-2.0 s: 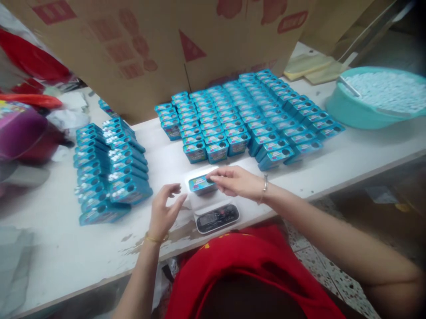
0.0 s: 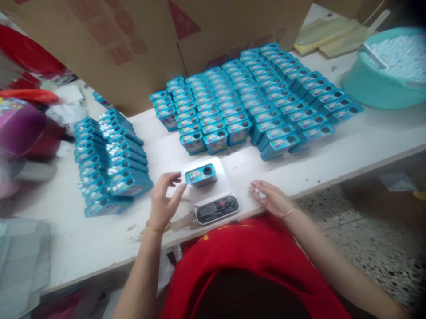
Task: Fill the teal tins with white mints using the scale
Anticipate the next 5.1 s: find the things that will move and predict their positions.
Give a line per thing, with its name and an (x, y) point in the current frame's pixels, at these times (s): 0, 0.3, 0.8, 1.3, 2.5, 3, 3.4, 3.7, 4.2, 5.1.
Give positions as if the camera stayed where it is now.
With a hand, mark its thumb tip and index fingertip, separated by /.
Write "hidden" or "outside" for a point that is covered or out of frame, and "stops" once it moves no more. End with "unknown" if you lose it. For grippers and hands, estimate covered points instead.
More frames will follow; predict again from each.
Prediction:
handful of white mints: (260, 193) (261, 194) (260, 194) (261, 194) (227, 192) (230, 195) (229, 192) (229, 194) (249, 190) (255, 197)
left hand: (185, 186)/(183, 176) (205, 187)/(197, 167) (198, 187)/(188, 167) (181, 186)/(179, 171) (197, 188)/(204, 177) (196, 193)/(207, 183) (195, 193)/(206, 182) (195, 193)/(209, 184) (202, 183)/(196, 171) (175, 184)/(173, 174)
right hand: (255, 184)/(252, 185) (255, 183)/(252, 184) (255, 183)/(252, 184) (255, 184)/(251, 184) (222, 178)/(220, 183) (224, 182)/(218, 186) (224, 182)/(218, 187) (224, 183)/(218, 187) (243, 180)/(240, 182) (250, 188)/(247, 186)

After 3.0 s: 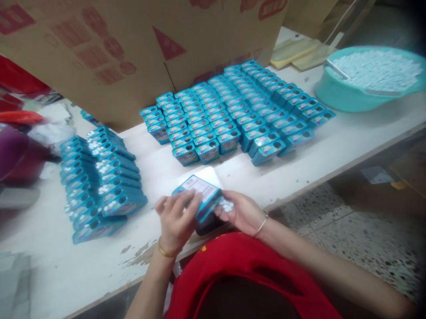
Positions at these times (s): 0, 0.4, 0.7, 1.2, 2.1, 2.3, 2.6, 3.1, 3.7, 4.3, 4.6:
teal mint tin: (199, 195) (199, 193) (199, 195) (195, 187) (195, 187) (195, 187) (195, 187) (202, 192) stops
handful of white mints: (226, 205) (225, 202) (225, 204) (244, 198) (251, 203) (251, 205) (250, 204) (225, 203) (227, 204) (228, 203) (231, 206)
left hand: (193, 205)/(203, 195) (192, 206)/(202, 194) (192, 206)/(204, 195) (198, 195)/(191, 183) (170, 198)/(168, 188) (173, 198)/(170, 187) (185, 199)/(174, 182) (191, 202)/(199, 190) (190, 206)/(199, 195) (195, 205)/(197, 192) (200, 203)/(195, 190)
right hand: (220, 191)/(214, 197) (219, 192)/(214, 197) (220, 193)/(214, 198) (238, 188)/(235, 190) (245, 195)/(243, 193) (245, 196)/(242, 194) (245, 196)/(242, 194) (219, 190)/(214, 196) (219, 194)/(214, 198) (219, 192)/(219, 198) (221, 189)/(220, 199)

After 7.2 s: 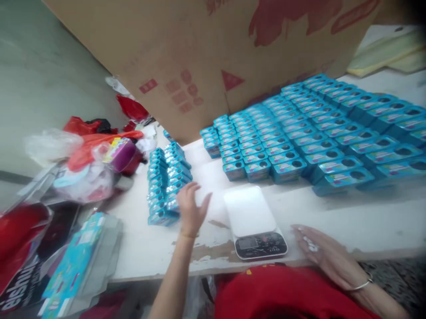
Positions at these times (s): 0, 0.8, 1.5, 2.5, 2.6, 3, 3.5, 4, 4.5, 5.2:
teal mint tin: (174, 204) (257, 205) (249, 204) (249, 204) (249, 204) (257, 199) (302, 174) (296, 178) stops
teal mint tin: (174, 194) (174, 194) (174, 194) (174, 194) (174, 194) (174, 194) (174, 194) (179, 199) (196, 198) (248, 204)
handful of white mints: (310, 244) (313, 242) (312, 243) (310, 237) (313, 238) (315, 242) (324, 251) (304, 252) (312, 251) (318, 250)
left hand: (212, 195)/(204, 187) (257, 207)/(249, 205) (194, 218)/(191, 213) (253, 220)/(248, 199) (259, 217)/(255, 197) (260, 207)/(255, 192) (298, 185)/(293, 167) (182, 203)/(176, 196) (202, 202)/(199, 202) (237, 202)/(231, 193)
right hand: (304, 231)/(297, 227) (306, 228)/(295, 225) (304, 229)/(295, 226) (290, 214)/(281, 213) (296, 218)/(287, 217) (301, 224)/(293, 224) (310, 230)/(300, 232) (291, 236)/(283, 232) (296, 232)/(288, 232) (305, 234)/(296, 232)

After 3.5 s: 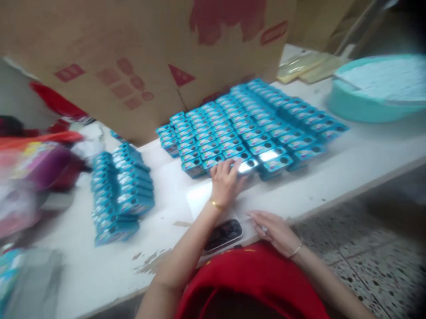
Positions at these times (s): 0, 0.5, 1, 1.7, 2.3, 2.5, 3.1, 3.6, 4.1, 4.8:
teal mint tin: (136, 206) (134, 210) (151, 206) (204, 202) stops
handful of white mints: (264, 229) (250, 235) (255, 232) (259, 230) (252, 226) (233, 205) (240, 202) (245, 200) (253, 217) (248, 227)
left hand: (243, 177)/(238, 162) (136, 215)/(128, 208) (155, 210)/(153, 210) (189, 204)/(183, 196) (171, 220)/(170, 219) (174, 220)/(174, 219) (169, 223)/(169, 223) (158, 226)/(157, 222) (146, 225)/(147, 218) (155, 211)/(157, 209)
right hand: (253, 215)/(248, 218) (239, 224)/(235, 221) (243, 220)/(239, 220) (250, 219)/(245, 219) (240, 214)/(238, 213) (225, 206)/(223, 203) (207, 203)/(200, 196) (236, 193)/(235, 190) (246, 210)/(245, 207) (238, 217)/(237, 215)

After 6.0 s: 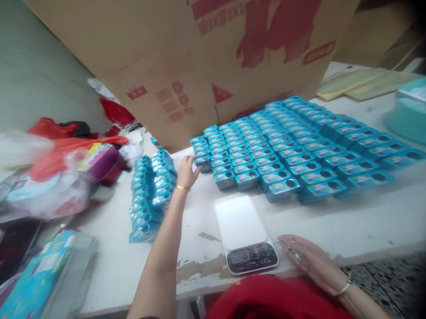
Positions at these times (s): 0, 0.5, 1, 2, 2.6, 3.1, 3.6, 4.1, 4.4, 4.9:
teal mint tin: (163, 200) (174, 206) (246, 214) (240, 217) stops
handful of white mints: (296, 256) (298, 260) (304, 257) (293, 252) (251, 208) (260, 206) (257, 209) (273, 220) (265, 220) (273, 215)
left hand: (199, 169)/(196, 160) (179, 206)/(177, 207) (252, 220)/(246, 219) (211, 235)/(210, 227) (233, 224)/(237, 220) (235, 220)/(240, 214) (202, 228)/(205, 226) (224, 232)/(224, 220) (241, 231)/(243, 219) (225, 228)/(226, 218)
right hand: (287, 242)/(280, 240) (286, 244)/(282, 242) (295, 244)/(289, 239) (280, 237)/(276, 235) (240, 215)/(236, 208) (248, 207)/(245, 202) (248, 210)/(244, 205) (260, 208)/(256, 204) (252, 210)/(247, 206) (264, 202)/(256, 197)

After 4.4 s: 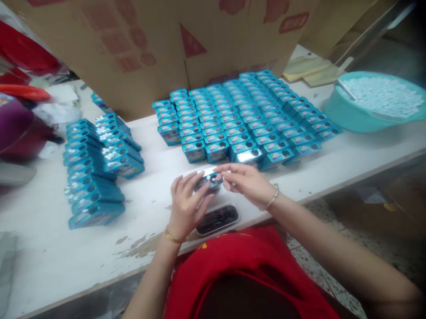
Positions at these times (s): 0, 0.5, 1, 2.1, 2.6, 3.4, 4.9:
teal mint tin: (210, 183) (210, 183) (210, 183) (162, 148) (169, 143) stops
teal mint tin: (124, 166) (124, 166) (124, 166) (124, 166) (121, 165) (186, 187) (169, 195)
handful of white mints: (232, 183) (240, 177) (256, 198) (256, 200) (256, 202) hidden (195, 212)
left hand: (208, 197)/(211, 185) (192, 195)/(193, 185) (209, 192)/(212, 179) (165, 150)/(159, 142) (130, 168)/(125, 165) (194, 193)/(189, 194) (160, 210)/(162, 200)
right hand: (220, 174)/(216, 171) (232, 164)/(224, 162) (251, 187)/(249, 188) (252, 190)/(249, 191) (250, 193)/(248, 192) (206, 192)/(207, 196) (189, 204)/(190, 207)

